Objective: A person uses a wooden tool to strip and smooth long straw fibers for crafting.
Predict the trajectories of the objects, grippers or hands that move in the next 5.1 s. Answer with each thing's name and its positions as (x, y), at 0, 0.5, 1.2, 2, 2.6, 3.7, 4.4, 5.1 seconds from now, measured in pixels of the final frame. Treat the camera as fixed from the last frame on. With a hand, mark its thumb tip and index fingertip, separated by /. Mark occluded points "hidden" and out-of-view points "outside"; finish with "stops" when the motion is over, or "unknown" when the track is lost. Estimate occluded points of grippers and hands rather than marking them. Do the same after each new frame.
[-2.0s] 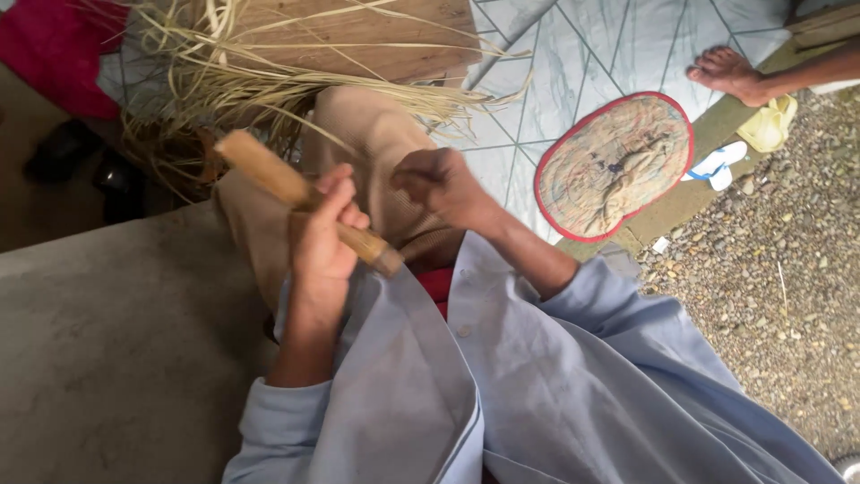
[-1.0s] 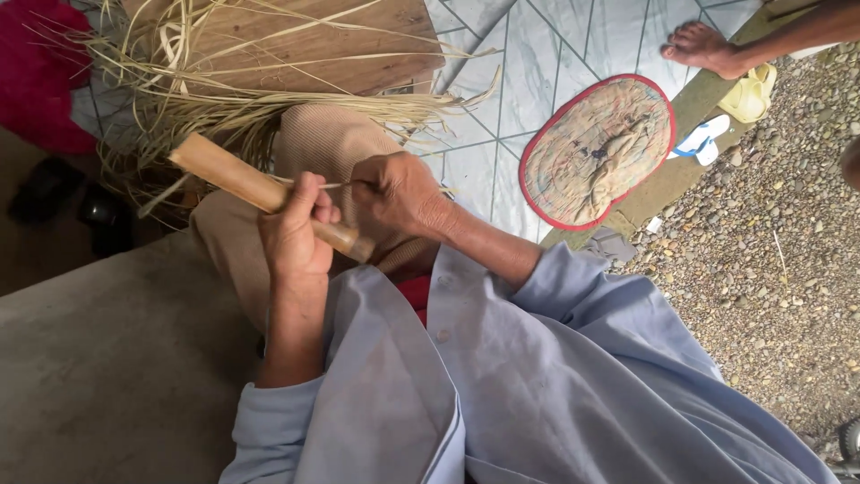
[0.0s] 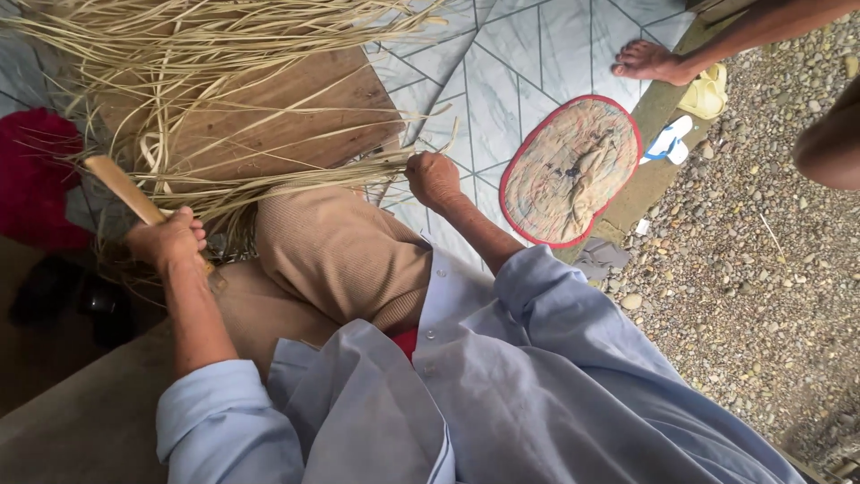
flat wooden scraping tool: (150, 215) (167, 199) (154, 228) (272, 279) (88, 307) (216, 287) (310, 253) (255, 235)
long thin straw strands: (289, 184) (306, 178) hidden hidden hidden hidden hidden hidden
long thin straw strands: hidden hidden hidden (202, 249) (222, 245) (243, 270) (233, 311) (317, 289)
left hand: (189, 209)/(189, 216) (197, 199)/(196, 208) (189, 214)/(176, 222) (316, 253)/(314, 259) (109, 269)/(116, 255) (261, 264)/(262, 277) (331, 255)/(326, 274) (275, 233)/(277, 255)
right hand: (410, 171)/(413, 174) (431, 160)/(436, 159) (441, 129)/(442, 96) (338, 270)/(334, 278) (445, 193)/(441, 196) (307, 286)/(299, 295) (340, 275)/(352, 280) (368, 313)/(379, 331)

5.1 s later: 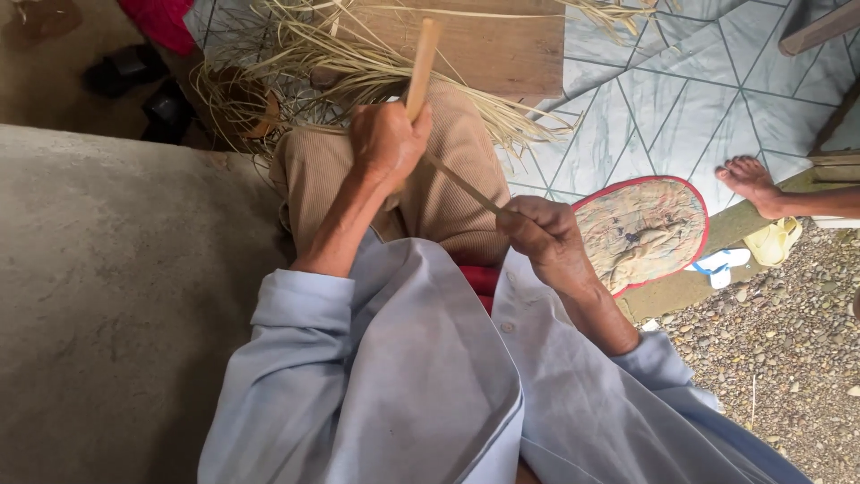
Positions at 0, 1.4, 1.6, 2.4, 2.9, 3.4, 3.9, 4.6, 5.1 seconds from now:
flat wooden scraping tool: (415, 102) (348, 75) (292, 54) (464, 116) (335, 53) (501, 188) (395, 65) (439, 113) (406, 153)
long thin straw strands: (450, 175) (413, 149) (393, 148) (466, 193) (397, 150) (376, 148) (458, 156) (454, 166) (431, 131)
left hand: (437, 109)/(415, 134) (363, 54)/(365, 85) (311, 31)/(316, 63) (469, 130)/(454, 142) (358, 54)/(339, 81) (530, 181)/(517, 168) (412, 54)/(412, 86) (464, 117)/(441, 139) (443, 153)/(438, 156)
right hand: (499, 213)/(497, 236) (483, 231)/(491, 252) (501, 251)/(512, 274) (488, 219)/(491, 247) (548, 235)/(541, 255) (516, 188)/(514, 205) (529, 233)/(533, 259) (468, 182)/(462, 181) (465, 170)/(461, 175)

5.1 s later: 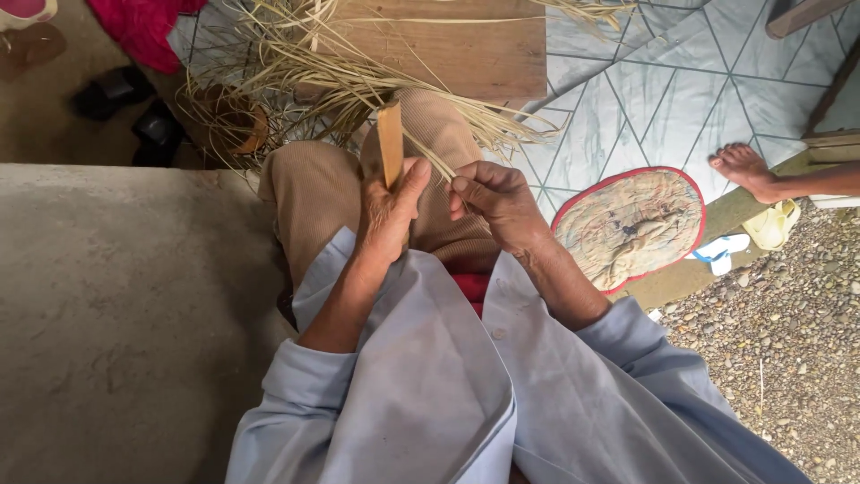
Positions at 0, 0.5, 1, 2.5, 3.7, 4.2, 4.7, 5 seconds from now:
flat wooden scraping tool: (392, 168) (416, 174) (380, 176) (493, 179) (326, 71) (460, 208) (342, 108) (236, 84)
long thin straw strands: (417, 144) (405, 130) (451, 99) (445, 130) (432, 160) (387, 158) (417, 164) (381, 169)
left hand: (429, 166)/(425, 168) (444, 173)/(435, 175) (422, 185)/(412, 187) (514, 191)/(521, 186) (344, 78)/(343, 107) (485, 195)/(483, 189) (370, 85)/(353, 96) (252, 59)/(263, 92)
right hand: (453, 181)/(449, 186) (454, 178)/(449, 180) (475, 148)/(469, 153) (501, 194)/(516, 212) (586, 231)/(583, 244) (500, 200)/(500, 207) (481, 218)/(477, 232) (506, 242)/(508, 256)

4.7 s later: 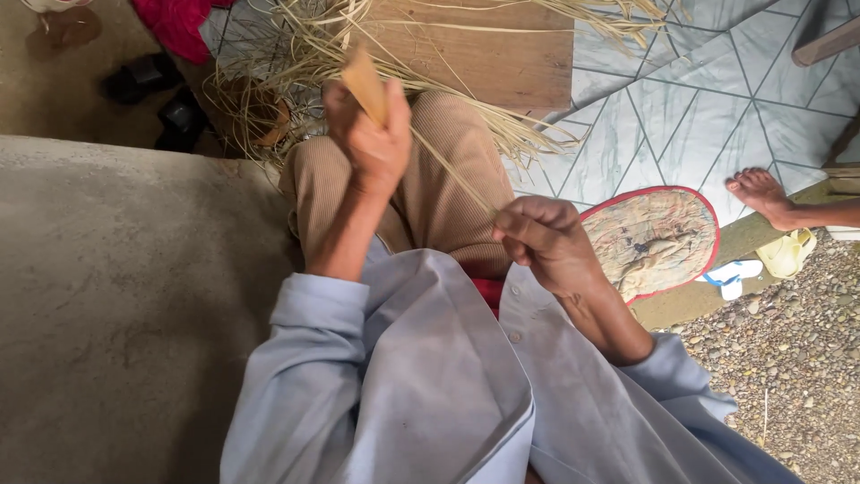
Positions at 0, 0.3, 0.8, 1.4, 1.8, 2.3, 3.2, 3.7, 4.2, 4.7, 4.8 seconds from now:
flat wooden scraping tool: (371, 102) (269, 73) (515, 183) (384, 81) (435, 131) (400, 118) (406, 173) (405, 171) (419, 165) (496, 172) (493, 164)
long thin straw strands: (441, 161) (405, 165) (405, 147) (470, 176) (466, 183) (434, 172) (439, 146) (433, 175) (443, 157) (403, 165) (398, 166)
left hand: (400, 81)/(382, 91) (286, 49)/(294, 82) (534, 190)/(499, 210) (401, 83)/(391, 112) (457, 128)/(428, 160) (426, 119)/(403, 150) (458, 180)/(452, 172) (457, 181)/(448, 182) (451, 166)/(442, 177) (506, 183)/(481, 193) (504, 169)/(482, 186)
right hand: (501, 219)/(496, 233) (524, 244)/(525, 259) (505, 214)/(509, 222) (625, 275)/(624, 266) (581, 186)/(582, 162) (480, 207)/(477, 197) (462, 181)/(467, 175) (453, 185)/(451, 199) (459, 191)/(456, 198) (487, 207)/(489, 225) (485, 206)/(484, 226)

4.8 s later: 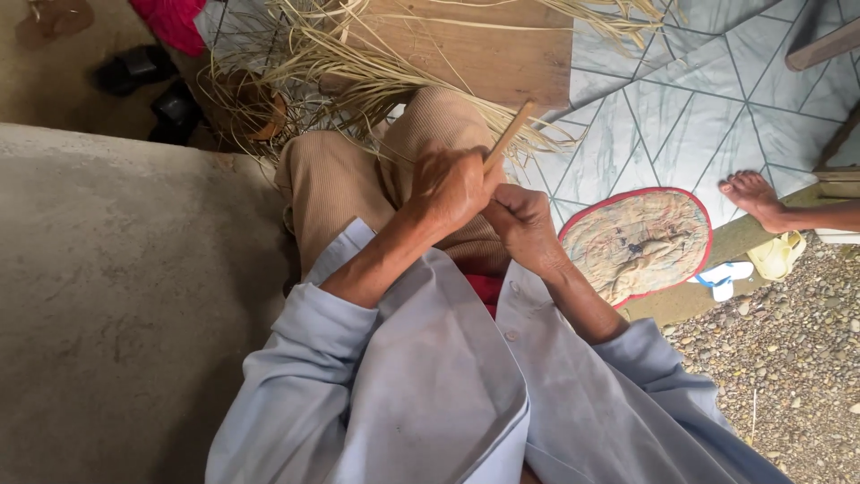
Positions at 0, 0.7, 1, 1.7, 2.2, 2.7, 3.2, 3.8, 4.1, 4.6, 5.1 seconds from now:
flat wooden scraping tool: (492, 159) (324, 50) (429, 144) (303, 66) (397, 122) (518, 157) (381, 64) (542, 168) (496, 100) (438, 87) (509, 142)
long thin straw strands: (396, 159) (394, 144) (476, 176) (410, 158) (498, 147) (428, 134) (434, 163) (448, 147) (502, 189) (484, 167) (413, 138)
left hand: (503, 163)/(480, 180) (344, 62)/(329, 88) (451, 132)/(449, 142) (312, 41)/(325, 73) (416, 115)/(422, 138) (526, 173)/(497, 185) (393, 77)/(382, 105) (554, 189)/(522, 200) (505, 135)/(485, 146) (451, 100)/(431, 127) (517, 154)/(490, 168)
right hand: (483, 201)/(482, 221) (550, 238)/(542, 249) (510, 205)/(506, 217) (511, 244)/(510, 256) (533, 192)/(525, 197) (503, 199)/(504, 211) (534, 243)/(533, 263) (524, 212)/(523, 227) (540, 242)/(538, 255) (625, 200)/(644, 170) (484, 193)/(483, 201)

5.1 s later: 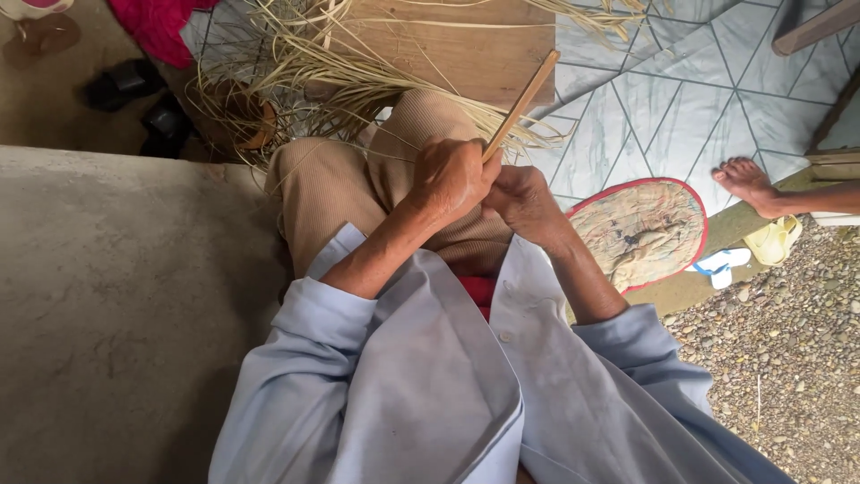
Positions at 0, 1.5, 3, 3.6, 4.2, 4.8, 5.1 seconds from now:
flat wooden scraping tool: (497, 140) (375, 90) (523, 176) (433, 99) (489, 142) (410, 72) (387, 82)
long thin straw strands: (400, 140) (442, 166) (428, 148) (465, 183) (397, 153) (453, 167) (473, 164)
left hand: (506, 151)/(480, 167) (395, 82)/(392, 108) (522, 204)/(510, 199) (443, 114)/(426, 139) (494, 153)/(469, 163) (418, 70)/(407, 92) (422, 86)/(429, 128)
right hand: (474, 192)/(474, 200) (498, 224)/(500, 239) (503, 224)/(508, 238) (552, 199)/(552, 189) (470, 196)/(478, 215) (531, 254)/(538, 277) (539, 215)/(537, 227)

